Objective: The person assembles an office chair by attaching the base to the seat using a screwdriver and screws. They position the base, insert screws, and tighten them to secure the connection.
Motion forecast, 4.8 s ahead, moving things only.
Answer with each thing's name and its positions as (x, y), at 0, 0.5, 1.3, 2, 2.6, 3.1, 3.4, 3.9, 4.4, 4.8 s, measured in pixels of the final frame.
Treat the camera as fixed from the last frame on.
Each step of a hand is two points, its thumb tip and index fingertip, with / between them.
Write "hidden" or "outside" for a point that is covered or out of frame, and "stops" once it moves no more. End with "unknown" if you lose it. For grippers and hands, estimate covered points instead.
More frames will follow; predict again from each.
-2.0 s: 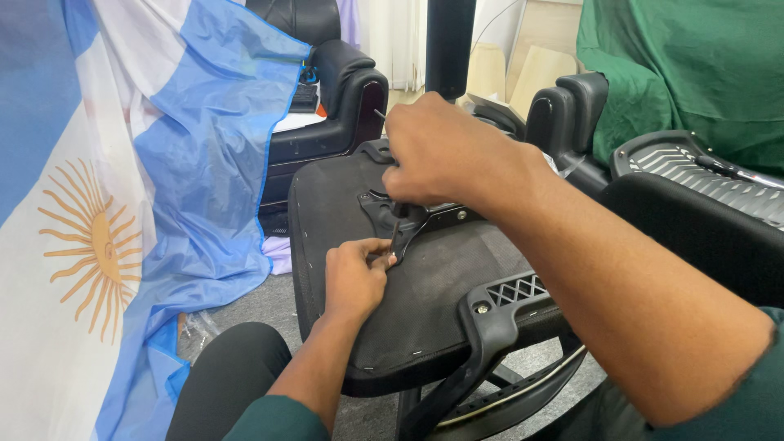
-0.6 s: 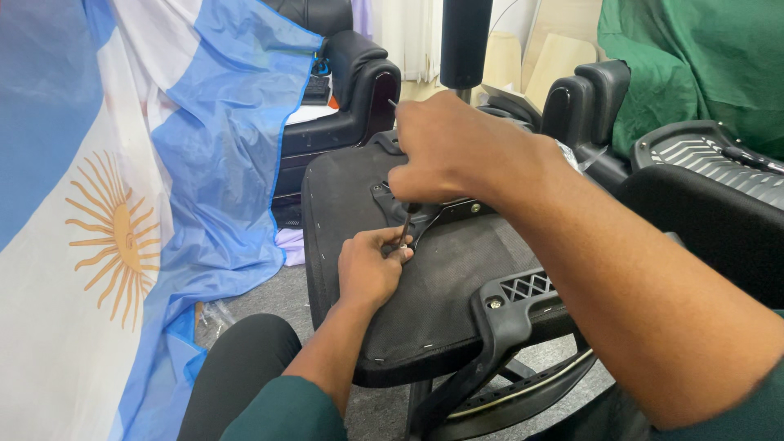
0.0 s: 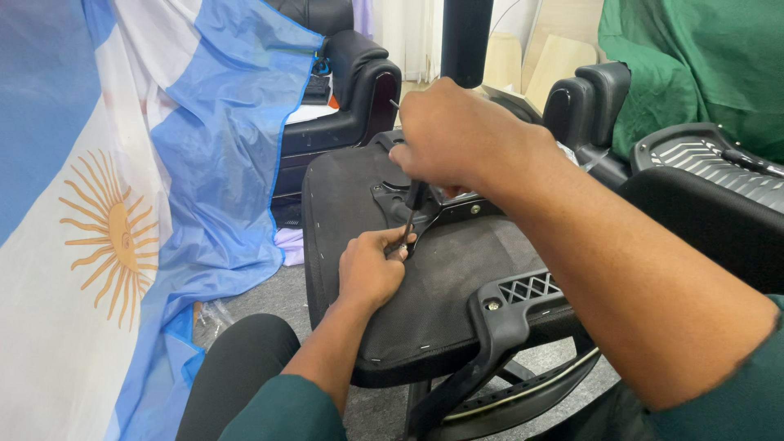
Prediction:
left hand: (404, 253)/(410, 234) (410, 252)/(395, 217) (416, 255)/(391, 212) (405, 250)/(397, 216) (393, 252)/(387, 208) (407, 251)/(391, 211) stops
right hand: (407, 154)/(439, 153) (404, 162)/(410, 127) (405, 153)/(433, 146) (404, 164)/(427, 138) (393, 152)/(425, 138) (400, 146)/(412, 121) (400, 162)/(410, 126) (396, 156)/(427, 151) (411, 163)/(417, 141) (400, 163)/(406, 131)

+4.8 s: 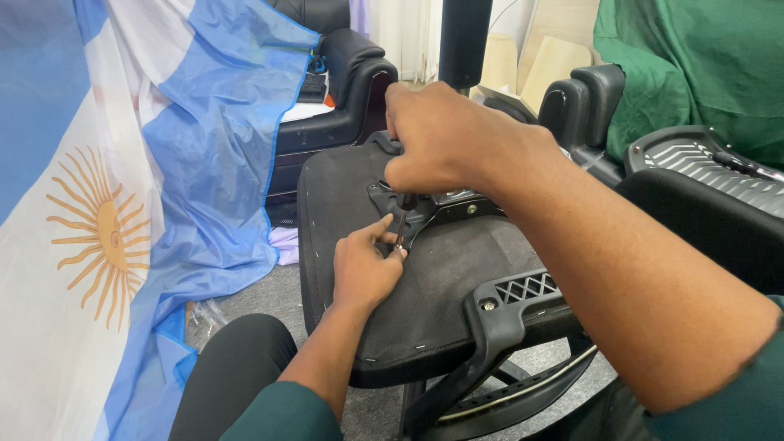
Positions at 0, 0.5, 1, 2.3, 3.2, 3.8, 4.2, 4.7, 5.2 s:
right hand: (398, 163)/(405, 130) (394, 157)/(410, 126) (389, 155)/(414, 135) (406, 163)/(413, 132) (406, 166)/(410, 141) (389, 143)/(409, 124) (398, 154)/(409, 123) (410, 148)/(445, 171) (409, 147)/(431, 157)

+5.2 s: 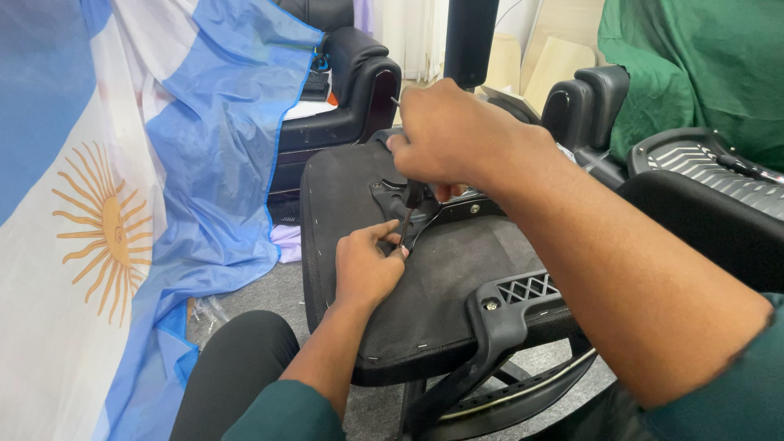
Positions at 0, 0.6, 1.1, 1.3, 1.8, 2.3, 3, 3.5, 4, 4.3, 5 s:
left hand: (400, 253)/(394, 221) (402, 252)/(392, 220) (399, 253)/(392, 221) (399, 253)/(392, 220) (400, 250)/(395, 218) (400, 254)/(393, 220) (400, 255)/(392, 223) (398, 257)/(393, 225) (391, 247)/(397, 237) stops
right hand: (412, 146)/(435, 157) (401, 151)/(436, 166) (405, 143)/(431, 136) (416, 155)/(422, 128) (418, 152)/(420, 125) (408, 147)/(447, 170) (409, 145)/(416, 132) (411, 154)/(442, 150) (414, 165)/(410, 141) (395, 165)/(427, 161) (401, 157)/(422, 127)

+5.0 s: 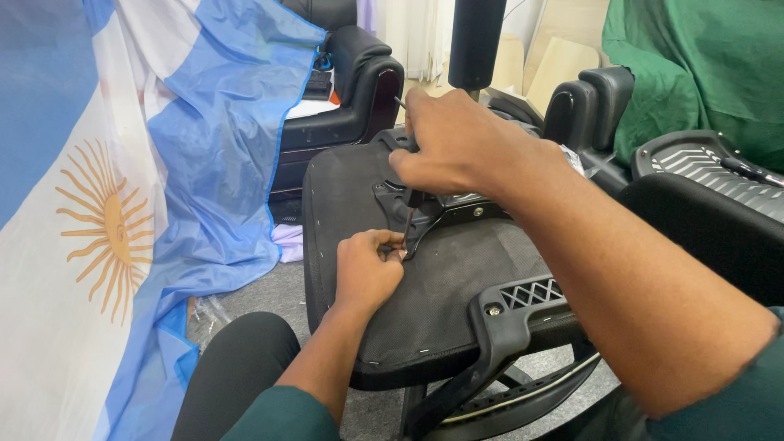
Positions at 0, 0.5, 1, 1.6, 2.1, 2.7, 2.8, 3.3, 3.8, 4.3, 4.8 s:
black-handled screwdriver: (415, 197) (421, 188) (423, 188) (430, 186) (441, 195) (452, 201) (463, 212) (474, 263) (525, 269) (645, 313) outside
left hand: (397, 255)/(403, 238) (398, 252)/(405, 235) (398, 250)/(406, 234) (395, 253)/(405, 239) (396, 254)/(406, 240) (396, 256)/(404, 237) (397, 253)/(403, 236) (395, 251)/(401, 238) (442, 248)/(442, 239) (574, 282)/(571, 278) (718, 357)/(709, 349)
right hand: (406, 159)/(427, 128) (422, 155)/(440, 134) (431, 155)/(438, 136) (422, 153)/(465, 160) (437, 171)/(448, 137) (458, 197)/(475, 179) (478, 214)/(486, 191) (501, 286)/(504, 260) (554, 295)/(548, 266) (672, 342)/(675, 322) outside

